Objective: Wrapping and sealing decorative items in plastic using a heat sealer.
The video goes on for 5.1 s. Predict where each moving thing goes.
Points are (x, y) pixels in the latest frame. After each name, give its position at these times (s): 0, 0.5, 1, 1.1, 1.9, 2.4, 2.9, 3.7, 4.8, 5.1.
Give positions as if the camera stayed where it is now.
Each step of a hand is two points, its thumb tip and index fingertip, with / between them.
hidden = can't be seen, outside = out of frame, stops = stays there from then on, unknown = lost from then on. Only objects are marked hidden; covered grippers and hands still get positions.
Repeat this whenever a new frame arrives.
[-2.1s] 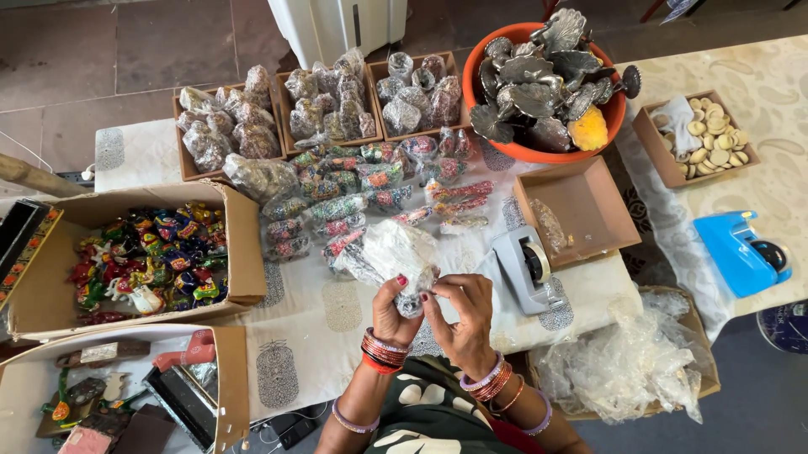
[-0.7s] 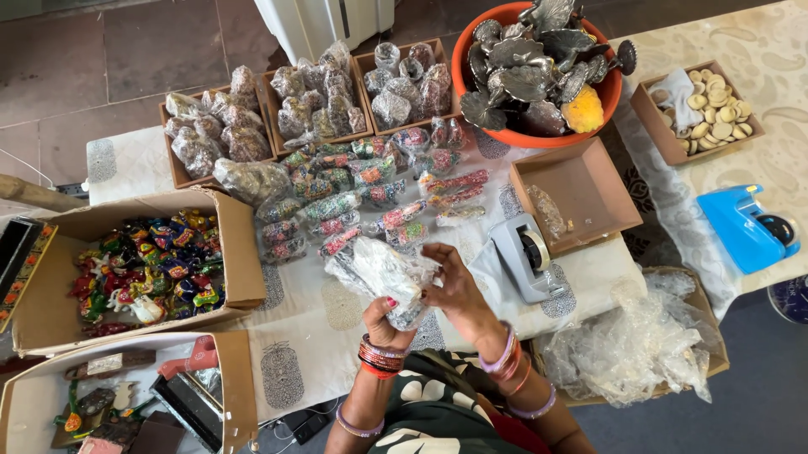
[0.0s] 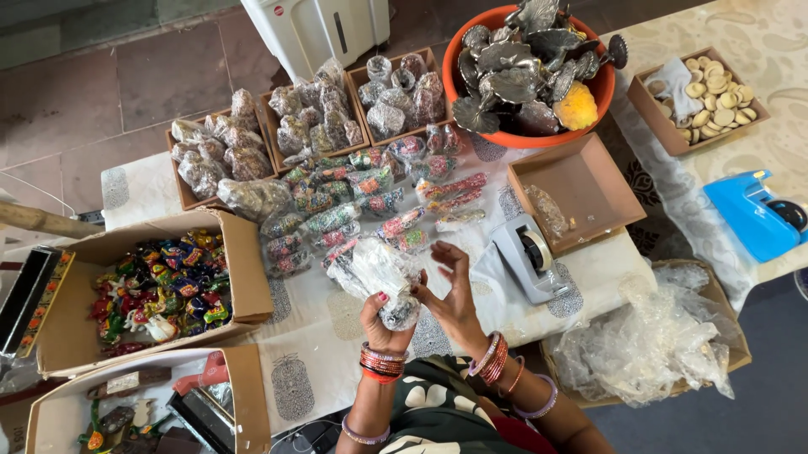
white figurine in clear plastic wrap: (380, 276) (390, 279) (388, 280) (396, 283) (411, 289) (400, 287) (397, 288) (391, 293) (394, 297) (403, 297)
left hand: (384, 295)/(397, 267) (393, 301)/(403, 279) (390, 301)/(403, 283) (398, 304)/(412, 281) (404, 308)/(431, 287) (393, 303)/(419, 279) (393, 308)/(419, 285) (396, 321)/(413, 300) (400, 333)/(410, 292) (389, 323)/(419, 292)
right hand: (413, 293)/(435, 248) (430, 300)/(439, 244) (425, 298)/(428, 290) (427, 296)/(429, 286) (430, 296)/(428, 267) (410, 315)/(431, 266) (432, 290)/(432, 284) (430, 300)/(432, 293) (420, 309)/(415, 284) (416, 305)/(425, 233)

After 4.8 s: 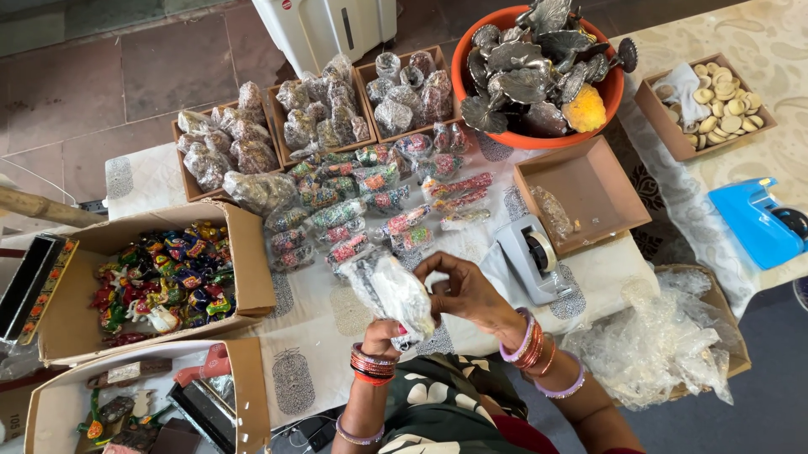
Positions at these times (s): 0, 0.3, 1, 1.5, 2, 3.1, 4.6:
white figurine in clear plastic wrap: (396, 293) (406, 293) (404, 302) (382, 290) (407, 284) (414, 284) (410, 308)
left hand: (402, 328)/(412, 288) (392, 318)/(422, 288) (394, 291)/(425, 290) (379, 286)/(400, 286) (403, 275)/(421, 280) (397, 289)/(426, 278) (389, 301)/(431, 287)
right hand: (422, 305)/(418, 280) (419, 300)/(430, 229) (413, 297)/(421, 247) (548, 258)/(548, 246) (573, 293)/(566, 272) (552, 301)/(548, 301) (455, 345)/(448, 349)

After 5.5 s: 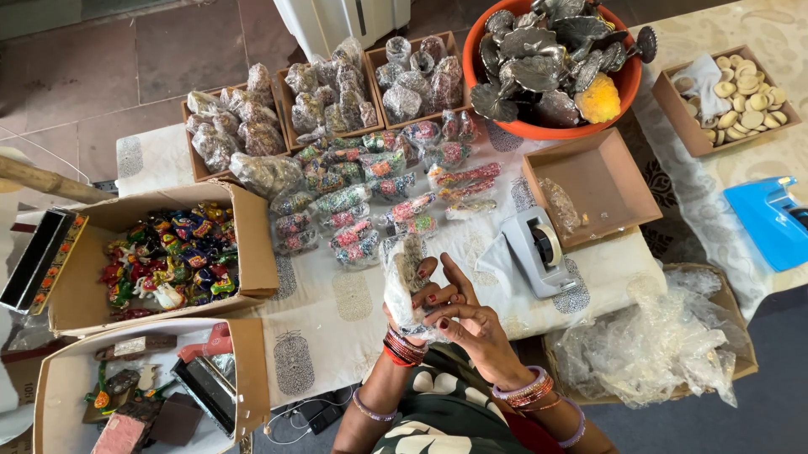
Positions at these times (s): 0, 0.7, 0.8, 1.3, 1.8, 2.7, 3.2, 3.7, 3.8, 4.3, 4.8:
left hand: (388, 294)/(418, 276) (395, 301)/(419, 278) (395, 303)/(419, 279) (396, 309)/(420, 290) (389, 273)/(410, 287) (387, 295)/(414, 283) (393, 289)/(416, 291) (387, 282)/(410, 286) (383, 291)/(409, 284) (384, 292)/(407, 284) (390, 285)/(412, 286)
right hand: (439, 327)/(431, 325) (427, 323)/(425, 316) (427, 324)/(426, 317) (424, 338)/(425, 319) (423, 341)/(428, 320) (423, 328)/(420, 323) (422, 341)/(420, 329) (419, 332)/(411, 316) (419, 331)/(411, 312) (416, 335)/(416, 304) (424, 336)/(423, 301)

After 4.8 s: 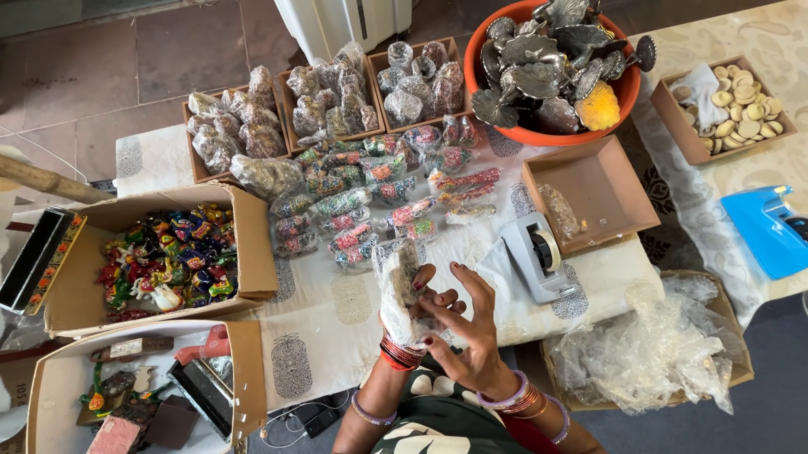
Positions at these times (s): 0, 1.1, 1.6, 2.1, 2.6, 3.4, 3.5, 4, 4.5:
white figurine in clear plastic wrap: (399, 291) (408, 299) (415, 304) (390, 297) (399, 292) (430, 306) (431, 311) (437, 301) (448, 294)
left hand: (392, 287)/(414, 287) (404, 282)/(427, 297) (409, 281)/(427, 297) (390, 296)/(402, 293) (401, 278)/(413, 290) (414, 319)/(457, 290) (418, 308)/(456, 285) (415, 278)/(426, 264) (438, 284)/(441, 262)
right hand: (427, 338)/(426, 303) (424, 332)/(424, 319) (418, 330)/(437, 270) (443, 320)/(446, 305) (394, 338)/(409, 318) (440, 318)/(421, 296) (449, 299)/(428, 287) (454, 276)/(444, 258) (450, 276)/(457, 235)

